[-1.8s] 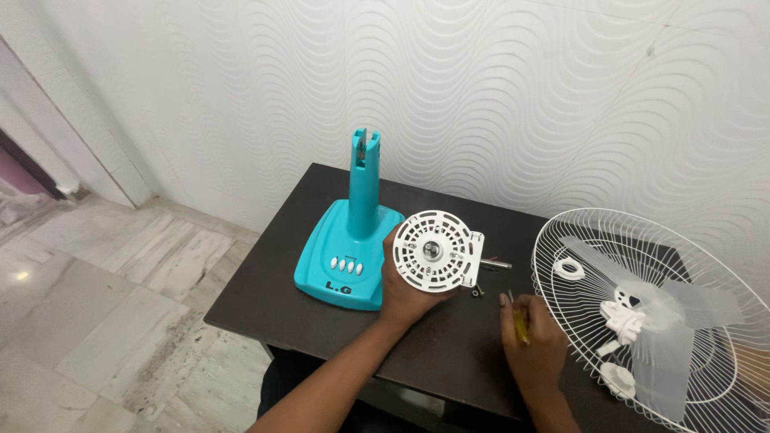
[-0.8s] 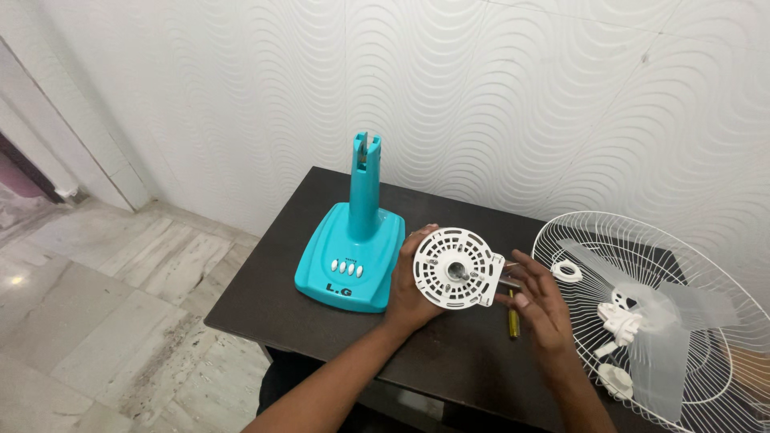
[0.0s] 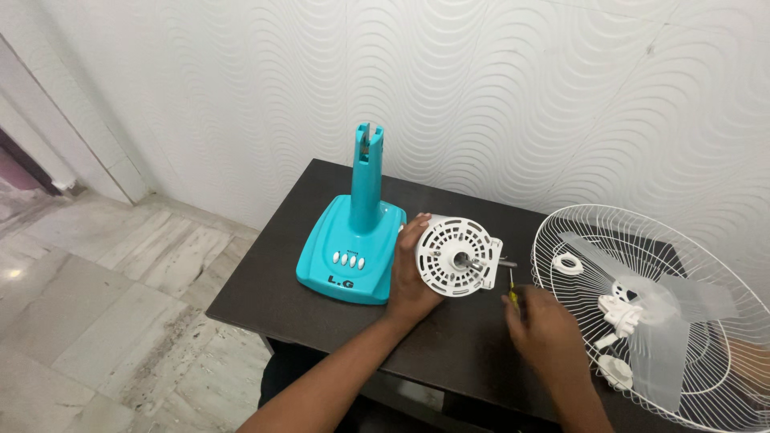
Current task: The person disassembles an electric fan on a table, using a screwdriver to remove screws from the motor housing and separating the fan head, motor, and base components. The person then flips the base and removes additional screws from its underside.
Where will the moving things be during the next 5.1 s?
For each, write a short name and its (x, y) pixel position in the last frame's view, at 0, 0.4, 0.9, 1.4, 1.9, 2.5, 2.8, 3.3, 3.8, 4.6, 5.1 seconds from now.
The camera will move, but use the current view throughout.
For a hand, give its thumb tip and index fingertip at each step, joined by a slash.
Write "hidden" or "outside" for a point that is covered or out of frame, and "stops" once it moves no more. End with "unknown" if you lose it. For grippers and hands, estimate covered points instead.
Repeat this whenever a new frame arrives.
yellow-handled screwdriver: (514, 296) (524, 297) (515, 264) (502, 264) (499, 262) (500, 263) (506, 268) (520, 287) (492, 290) (481, 282) (484, 288)
left hand: (466, 276)/(424, 223) (465, 271)/(418, 221) (469, 277)/(430, 221) (473, 281)/(431, 221) (473, 282)/(432, 221) (470, 280)/(432, 220) (473, 285)/(439, 226) stops
right hand: (506, 303)/(518, 295) (527, 309)/(533, 293) (529, 287)/(523, 264) (525, 281)/(507, 259) (518, 277)/(511, 260) (511, 276)/(509, 257) (524, 279)/(510, 259) (515, 299)/(515, 274) (509, 309)/(496, 281) (507, 300)/(482, 276) (494, 296)/(485, 277)

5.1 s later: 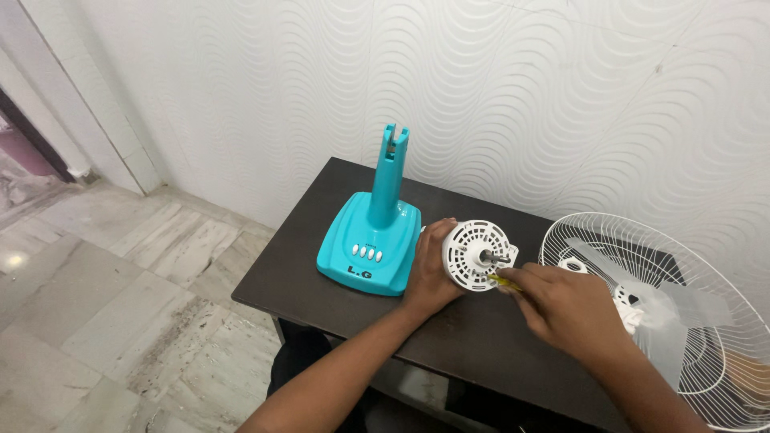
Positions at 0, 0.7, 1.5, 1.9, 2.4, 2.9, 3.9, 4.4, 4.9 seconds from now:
white fan motor housing: (476, 255) (477, 254) (474, 251) (468, 247) (462, 237) (466, 231) (472, 238) stops
yellow-handled screwdriver: (500, 281) (488, 255) (508, 242) (522, 306) (510, 302) stops
left hand: (484, 277)/(454, 224) (484, 273)/(457, 224) (482, 275)/(451, 220) (481, 271)/(443, 218) (485, 269)/(439, 215) (476, 265)/(436, 208) (474, 283)/(480, 232) (480, 281)/(477, 240) (474, 285)/(476, 242)
right hand: (508, 291)/(500, 273) (504, 272)/(496, 253) (519, 259)/(516, 237) (515, 314)/(524, 303) (495, 311)/(508, 295) (504, 251)/(505, 234) (479, 271)/(499, 247) (554, 290)/(567, 267) (598, 318)/(612, 301)

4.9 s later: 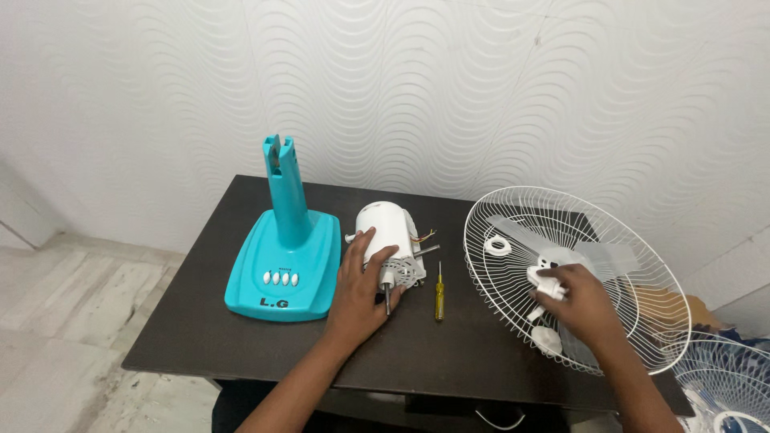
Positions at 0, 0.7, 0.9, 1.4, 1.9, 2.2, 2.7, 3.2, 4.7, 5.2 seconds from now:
white plastic neck bracket: (547, 283) (464, 236) (464, 232) (460, 232) (436, 235) (432, 243) (438, 247) (438, 247) (429, 238) (431, 244)
small metal screw: hidden hidden hidden hidden hidden hidden hidden hidden (423, 285) (450, 275)
left hand: (401, 289)/(393, 247) (403, 291)/(394, 249) (406, 293)/(395, 250) (407, 294)/(395, 250) (407, 294)/(397, 250) (406, 295)/(396, 250) (407, 297)/(400, 247) (408, 300)/(400, 246) (390, 288)/(374, 237) (394, 291)/(381, 238)
right hand: (526, 294)/(537, 273) (478, 237)/(460, 227) (477, 234)/(469, 232) (463, 240)/(462, 242) (440, 245)/(457, 227) (429, 253)/(447, 230) (438, 304)/(448, 277) (422, 312)/(436, 269) (429, 288)/(431, 286) (459, 284)/(458, 274)

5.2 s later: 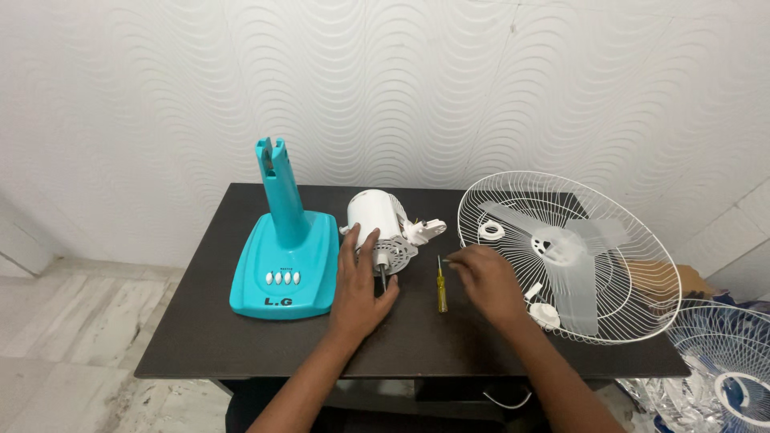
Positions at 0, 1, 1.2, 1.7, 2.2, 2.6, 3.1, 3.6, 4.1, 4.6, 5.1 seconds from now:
white fan motor housing: (379, 227) (400, 224) stops
white plastic neck bracket: (423, 231) (445, 244) stops
small metal screw: (445, 260) (494, 268) (494, 264) (487, 265) (491, 266) (501, 264) (501, 265) (499, 271) (503, 275) (502, 276) (512, 277)
left hand: (393, 279)/(375, 229) (426, 284)/(417, 231) (426, 287)/(414, 236) (423, 289)/(416, 243) stops
right hand: (455, 268)/(453, 259) (495, 271)/(492, 264) (492, 268)/(489, 260) (487, 267)/(485, 261) (492, 268)/(489, 261) (502, 269)/(499, 262) (502, 271)/(500, 262) (500, 276)/(499, 270) (504, 279)/(503, 273) (503, 280)/(501, 276) (509, 278)/(513, 275)

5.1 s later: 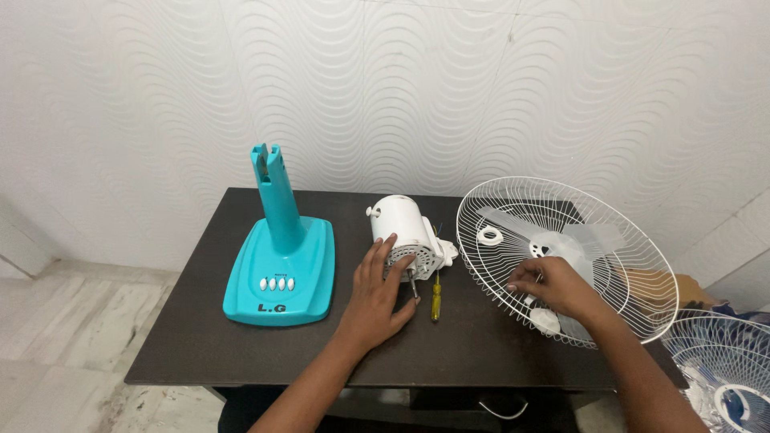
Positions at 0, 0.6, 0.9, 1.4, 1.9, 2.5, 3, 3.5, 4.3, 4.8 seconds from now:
white plastic neck bracket: (446, 253) (446, 253) (446, 253) (445, 251) (443, 250) (446, 255) (439, 249) (432, 244) (434, 226) (432, 225)
left hand: (416, 302)/(412, 256) (418, 302)/(414, 256) (397, 297)/(390, 252) (292, 213)/(235, 165) (300, 214)/(263, 180) (396, 245)/(392, 207) (424, 223)/(426, 212) (400, 225)/(408, 209) (399, 220)/(405, 204) (395, 218)/(402, 201)
right hand: (508, 290)/(512, 286) (503, 286)/(506, 280) (471, 258)/(472, 250) (414, 274)/(417, 239) (433, 259)/(433, 232) (443, 272)/(445, 242) (425, 279)/(431, 240) (441, 244)/(441, 236) (434, 236)/(450, 213) (411, 269)/(426, 230)

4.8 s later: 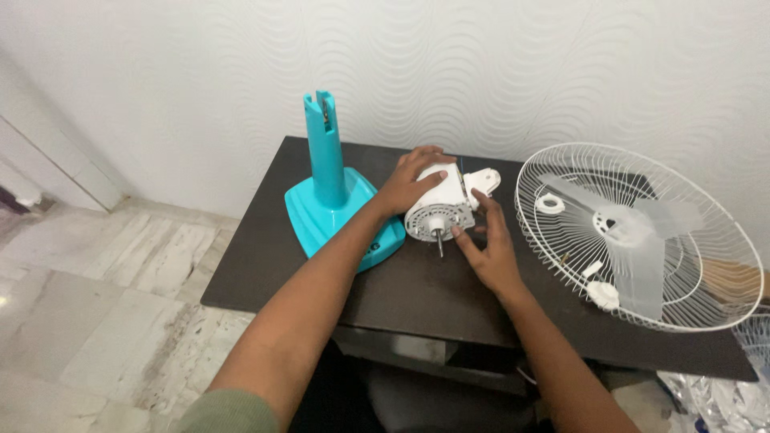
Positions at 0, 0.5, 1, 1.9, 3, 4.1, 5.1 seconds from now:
white fan motor housing: (440, 202) (435, 201) (435, 202) (440, 201) (438, 199) (442, 195) (455, 194)
white plastic neck bracket: (482, 184) (479, 185) (478, 186) (483, 191) (484, 192) (490, 198) (496, 207)
left hand: (443, 177)/(452, 160) (440, 182)/(448, 163) (439, 182)/(448, 164) (432, 163)/(432, 148) (350, 187)/(338, 179) (398, 228)/(411, 197) (378, 221)/(379, 192)
right hand: (455, 229)/(475, 190) (451, 236)/(472, 194) (449, 236)/(469, 193) (431, 264)/(477, 192) (434, 267)/(480, 193) (442, 261)/(487, 196) (460, 258)/(499, 206)

